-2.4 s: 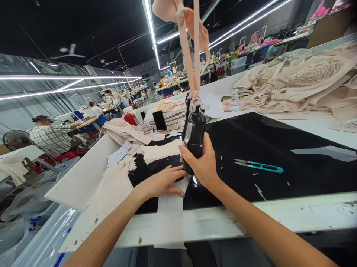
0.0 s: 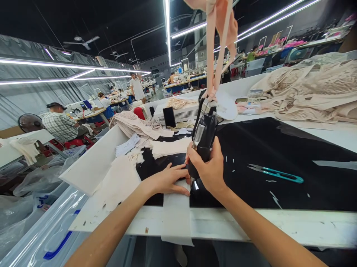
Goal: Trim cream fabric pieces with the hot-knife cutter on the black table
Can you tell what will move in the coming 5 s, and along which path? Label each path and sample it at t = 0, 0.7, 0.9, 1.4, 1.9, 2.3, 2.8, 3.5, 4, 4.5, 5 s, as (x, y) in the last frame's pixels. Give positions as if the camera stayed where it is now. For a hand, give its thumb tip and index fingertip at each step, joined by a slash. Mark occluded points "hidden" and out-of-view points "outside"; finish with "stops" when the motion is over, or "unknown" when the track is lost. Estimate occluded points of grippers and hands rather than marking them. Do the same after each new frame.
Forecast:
black hot-knife cutter: (205, 136) (206, 145) (209, 144) (218, 138) (225, 144) (236, 146) (203, 132) (199, 133) (201, 134) (209, 134) (203, 137)
cream fabric piece: (177, 210) (178, 212) (185, 215) (172, 201) (176, 202) (176, 204) stops
left hand: (193, 197)/(189, 187) (189, 189)/(185, 183) (189, 202)/(184, 199) (167, 189)/(178, 189) (179, 180)/(184, 181) (179, 187)/(184, 185) (179, 187)/(183, 186) (178, 187)/(183, 185) (177, 186)/(182, 185) (182, 189)/(183, 191) (179, 194)/(185, 194)
right hand: (186, 148)/(197, 146) (185, 151)/(196, 149) (185, 153)/(198, 148) (191, 149)/(203, 147) (194, 154)/(207, 146) (198, 156)/(214, 145) (175, 139)/(189, 137) (174, 141)/(186, 139) (176, 143)/(187, 141) (180, 142)/(194, 141) (176, 146)/(188, 143)

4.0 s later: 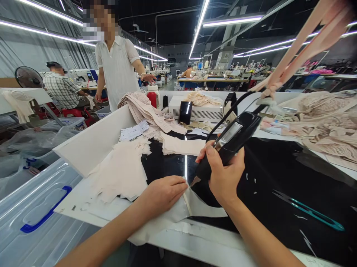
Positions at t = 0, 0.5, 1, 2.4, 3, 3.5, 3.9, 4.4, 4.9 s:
black hot-knife cutter: (230, 141) (244, 144) (234, 146) (285, 160) (259, 157) (250, 154) (243, 151) (255, 148) (294, 144)
cream fabric piece: (180, 209) (181, 208) (179, 210) (176, 190) (175, 189) (173, 187) (172, 186) (192, 200) (178, 194)
left hand: (185, 191)/(189, 189) (189, 195)/(188, 196) (185, 199)/(189, 199) (195, 209)/(199, 208) (196, 210)/(201, 207) (194, 209)/(201, 204) (196, 209)/(202, 204) (194, 198)/(193, 198) (190, 167)/(191, 166)
right hand: (205, 145)/(217, 145) (214, 146)/(228, 148) (204, 149)/(219, 149) (238, 164)/(256, 167) (224, 160)/(240, 161) (218, 157)/(234, 160) (213, 154)/(229, 156) (223, 153)/(236, 152) (196, 198)/(193, 183)

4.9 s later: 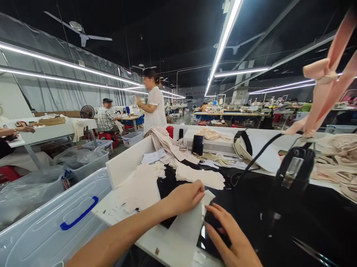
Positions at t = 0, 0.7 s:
cream fabric piece: (189, 222) (197, 177)
left hand: (202, 195)/(202, 195) (189, 166)/(186, 162)
right hand: (206, 227)/(204, 213) (214, 171)/(209, 170)

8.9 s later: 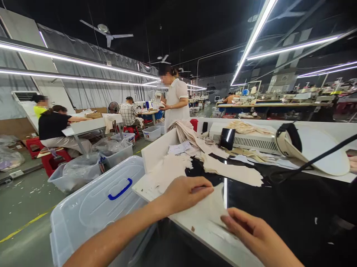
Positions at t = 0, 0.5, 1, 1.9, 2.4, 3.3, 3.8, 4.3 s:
black hot-knife cutter: outside outside outside outside (339, 165) (326, 190) (332, 189) (328, 189)
cream fabric piece: (205, 208) (216, 200) (216, 204) (219, 200) (214, 196) (216, 198) stops
left hand: (211, 191)/(211, 195) (233, 230)/(227, 216) (229, 225)/(230, 222) (228, 228)/(237, 222) (218, 221)/(229, 215) (250, 232)/(242, 233) (253, 233)/(245, 234) (252, 228)/(248, 235)

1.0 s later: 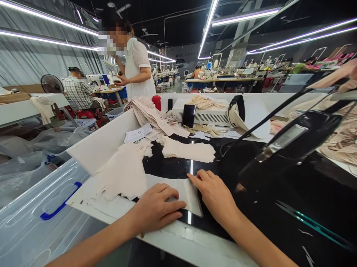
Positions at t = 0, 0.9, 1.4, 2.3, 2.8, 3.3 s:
black hot-knife cutter: (284, 148) (284, 148) (275, 143) (267, 182) (273, 180) (268, 180)
left hand: (182, 212)/(184, 205) (183, 212)/(191, 203) (175, 206)/(185, 197) (200, 210)/(195, 212) (202, 213)/(197, 213) (201, 209)/(198, 213)
right hand: (205, 182)/(188, 177) (278, 165)/outside (237, 145)/(249, 138) (228, 181)/(241, 177) stops

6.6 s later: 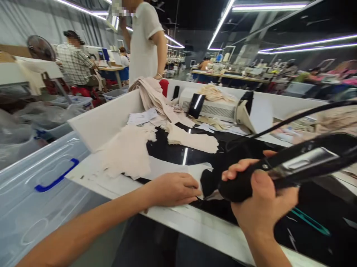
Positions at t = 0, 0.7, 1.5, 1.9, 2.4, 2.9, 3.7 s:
black hot-knife cutter: (284, 169) (286, 165) (284, 165) (289, 168) (307, 152) (294, 146) (305, 150)
cream fabric piece: (177, 170) (177, 170) (176, 169) (178, 171) (175, 177) (170, 177) (169, 178)
left hand: (199, 198)/(201, 195) (197, 199)/(200, 197) (197, 199)/(202, 197) (195, 196)/(198, 195) (203, 194)/(204, 195) (208, 190)/(215, 188) (206, 191)/(210, 191)
right hand: (256, 166)/(273, 155) (248, 162)/(263, 152) (243, 161)/(261, 153) (246, 166)/(258, 160) (271, 145)/(281, 153) (259, 143)/(270, 148) (264, 147)/(276, 153)

